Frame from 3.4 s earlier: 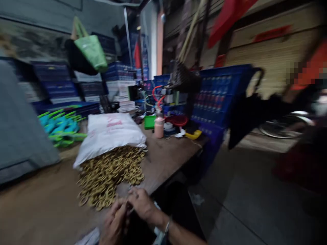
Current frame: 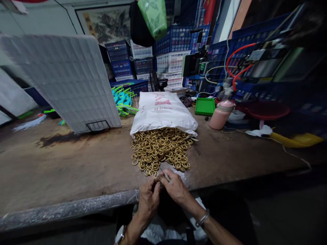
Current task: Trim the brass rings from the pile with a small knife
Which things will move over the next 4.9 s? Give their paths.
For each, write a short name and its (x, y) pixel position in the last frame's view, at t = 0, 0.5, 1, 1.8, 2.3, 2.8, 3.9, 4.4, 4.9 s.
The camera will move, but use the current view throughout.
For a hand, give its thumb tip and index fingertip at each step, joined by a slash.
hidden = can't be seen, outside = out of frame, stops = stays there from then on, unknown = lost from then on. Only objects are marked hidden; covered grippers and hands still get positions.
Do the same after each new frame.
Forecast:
small knife with white-wrapped handle: (166, 176) (166, 175) (162, 183) (158, 170) (158, 173) (158, 177) (164, 175) (162, 181) (161, 180)
brass ring: hidden hidden hidden hidden hidden (149, 177) (156, 179) (154, 180) (154, 182)
left hand: (160, 183)/(163, 182) (158, 181)/(160, 187) (157, 180)/(157, 186) (151, 185)/(152, 182) (148, 173)/(149, 175) (148, 175)/(149, 178) (156, 180)/(158, 187) (154, 179)/(154, 185) (154, 183)/(152, 191)
right hand: (161, 174)/(161, 180) (161, 174)/(161, 182) (168, 189)/(161, 183) (159, 171)/(159, 172) unknown

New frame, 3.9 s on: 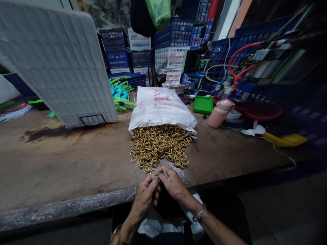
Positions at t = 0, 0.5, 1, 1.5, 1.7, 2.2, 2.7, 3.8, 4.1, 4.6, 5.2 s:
small knife with white-wrapped handle: (165, 173) (162, 178) (160, 178) (155, 169) (155, 168) (163, 169) (164, 171) (164, 175) (161, 178) (156, 164) (169, 166)
brass ring: (156, 177) (155, 178) (155, 180) (143, 198) (140, 199) hidden hidden hidden hidden hidden hidden
brass ring: hidden hidden hidden hidden hidden (157, 173) (158, 173) (159, 179) (157, 180) hidden hidden
left hand: (157, 178)/(158, 184) (155, 177)/(154, 183) (156, 181)/(153, 189) (146, 179)/(146, 184) (144, 178)/(146, 178) (155, 174)/(155, 175) (160, 176)/(158, 181) (157, 176)/(157, 182) (160, 178)/(158, 184) unknown
right hand: (159, 172)/(158, 178) (162, 180)/(160, 183) (167, 183)/(160, 181) (158, 172)/(156, 168) (160, 171)/(157, 168) (162, 171)/(162, 173) (159, 172)/(159, 175) (165, 177)/(162, 181) (168, 183)/(163, 180) (161, 167)/(155, 160) (165, 166)/(164, 166)

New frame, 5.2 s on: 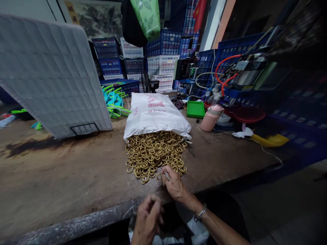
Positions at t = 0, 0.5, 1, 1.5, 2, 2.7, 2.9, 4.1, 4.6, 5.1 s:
small knife with white-wrapped handle: (167, 175) (164, 178) (166, 174) (160, 182) (149, 174) (165, 169) (164, 172) (161, 174) (156, 177) (161, 170)
brass ring: (159, 177) (157, 183) (158, 180) (155, 182) (147, 185) hidden hidden hidden hidden hidden
brass ring: hidden hidden hidden hidden hidden (157, 175) (157, 175) (154, 175) (151, 177) (149, 177)
left hand: (160, 198)/(161, 208) (156, 180)/(158, 190) (157, 180)/(157, 186) (156, 182)/(156, 189) (145, 184)/(147, 182) (153, 174)/(152, 174) (157, 173)/(158, 177) (153, 175)/(155, 180) (153, 175)/(153, 180) (148, 174)/(150, 180)
right hand: (163, 175)/(162, 176) (159, 179)/(160, 181) (162, 174)/(162, 179) (168, 185)/(161, 183) (155, 177)/(149, 171) (162, 169)/(164, 174) (159, 171)/(162, 176) (160, 175)/(159, 180) (164, 182)/(157, 178) (161, 171)/(160, 175)

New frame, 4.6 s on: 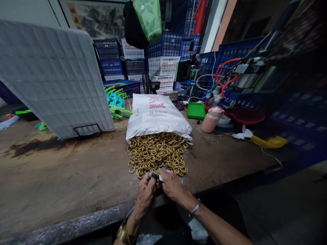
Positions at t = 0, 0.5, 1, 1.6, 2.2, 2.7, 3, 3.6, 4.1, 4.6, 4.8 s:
small knife with white-wrapped handle: (158, 177) (163, 170) (159, 171) (161, 173) (160, 176) (160, 177) (160, 175) (159, 175) (161, 176) (156, 180) (163, 171)
brass ring: (154, 177) (151, 177) (145, 191) (146, 191) (147, 193) (146, 193) (146, 193) (146, 192) (146, 192) hidden hidden
brass ring: hidden (157, 176) (157, 176) (152, 179) (153, 181) (153, 179) (152, 180) (152, 179) (154, 181) (151, 180) (148, 181)
left hand: (155, 175)/(156, 180) (151, 175)/(153, 180) (146, 175)/(147, 177) (149, 176)/(150, 178) (152, 180)/(150, 179) (150, 178)/(150, 176) (151, 179)/(152, 180) (150, 180)/(152, 182) (149, 180)/(150, 181) (149, 181)/(150, 184) (145, 180)/(145, 181)
right hand: (166, 182)/(159, 178) (163, 172)/(162, 176) (162, 175)/(160, 173) (156, 174)/(154, 179) (154, 176)/(152, 177) (156, 176)/(155, 179) (155, 174)/(156, 181) (153, 175)/(154, 181) (157, 176)/(156, 180) (162, 184)/(156, 179) (168, 177)/(163, 174)

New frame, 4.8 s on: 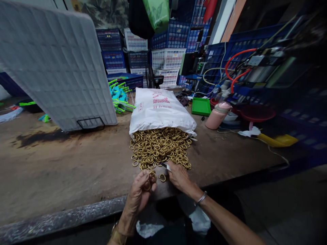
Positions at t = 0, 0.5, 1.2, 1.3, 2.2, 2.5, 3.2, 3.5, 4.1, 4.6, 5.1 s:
small knife with white-wrapped handle: (167, 166) (162, 173) (163, 171) (164, 172) (173, 179) (176, 180) (173, 178) (182, 169) (171, 166) (170, 173) (170, 176)
brass ring: (162, 178) (160, 176) (156, 174) (158, 176) (164, 185) (165, 185) (171, 192) hidden hidden hidden hidden
handful of brass rings: (147, 185) (144, 187) hidden hidden hidden hidden hidden (165, 205) (162, 196) hidden hidden
left hand: (150, 174)/(149, 175) (143, 172)/(142, 178) (158, 176)/(158, 179) (162, 179)/(161, 183) (166, 184)/(165, 192) (167, 186)/(165, 193) (172, 192)/(170, 200) (167, 190)/(170, 193) (164, 181)/(165, 186) (166, 178)/(164, 176) (167, 182)/(167, 184)
right hand: (171, 172)/(166, 168) (164, 178)/(163, 174) (160, 171)/(160, 175) (160, 172)/(160, 176) (167, 180)/(167, 185) (171, 180)/(170, 184) (180, 184)/(175, 180) (184, 170)/(183, 166) (174, 170)/(173, 171) (163, 174)/(165, 182) (164, 177)/(166, 185)

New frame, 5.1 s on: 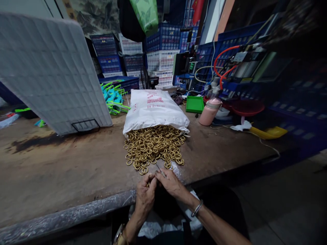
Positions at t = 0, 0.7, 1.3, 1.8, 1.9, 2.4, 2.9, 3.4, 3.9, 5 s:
small knife with white-wrapped handle: (161, 172) (160, 179) (159, 173) (167, 156) (167, 155) (161, 167) (160, 169) (159, 170) (159, 174) (165, 176)
brass ring: (154, 176) (154, 178) (153, 184) hidden hidden hidden hidden hidden hidden hidden
brass ring: hidden hidden hidden hidden hidden (155, 174) (153, 181) (155, 183) (152, 180) (158, 187)
handful of brass rings: hidden hidden hidden (146, 196) (147, 193) (142, 190) hidden hidden hidden hidden
left hand: (158, 177)/(159, 179) (154, 176)/(154, 181) (152, 183)/(152, 190) (149, 182)/(151, 178) (148, 181)/(150, 181) (146, 177)/(146, 176) (153, 179)/(154, 175) (154, 183)/(154, 178) (153, 181)/(153, 182) (157, 187)/(158, 195)
right hand: (156, 173)/(158, 180) (161, 182)/(160, 185) (166, 177)/(162, 175) (169, 158)/(168, 156) (170, 158)/(168, 157) (154, 172)/(156, 178) (153, 181)/(157, 185) (154, 182)/(156, 189) (154, 174)/(158, 181) (159, 177)/(159, 187)

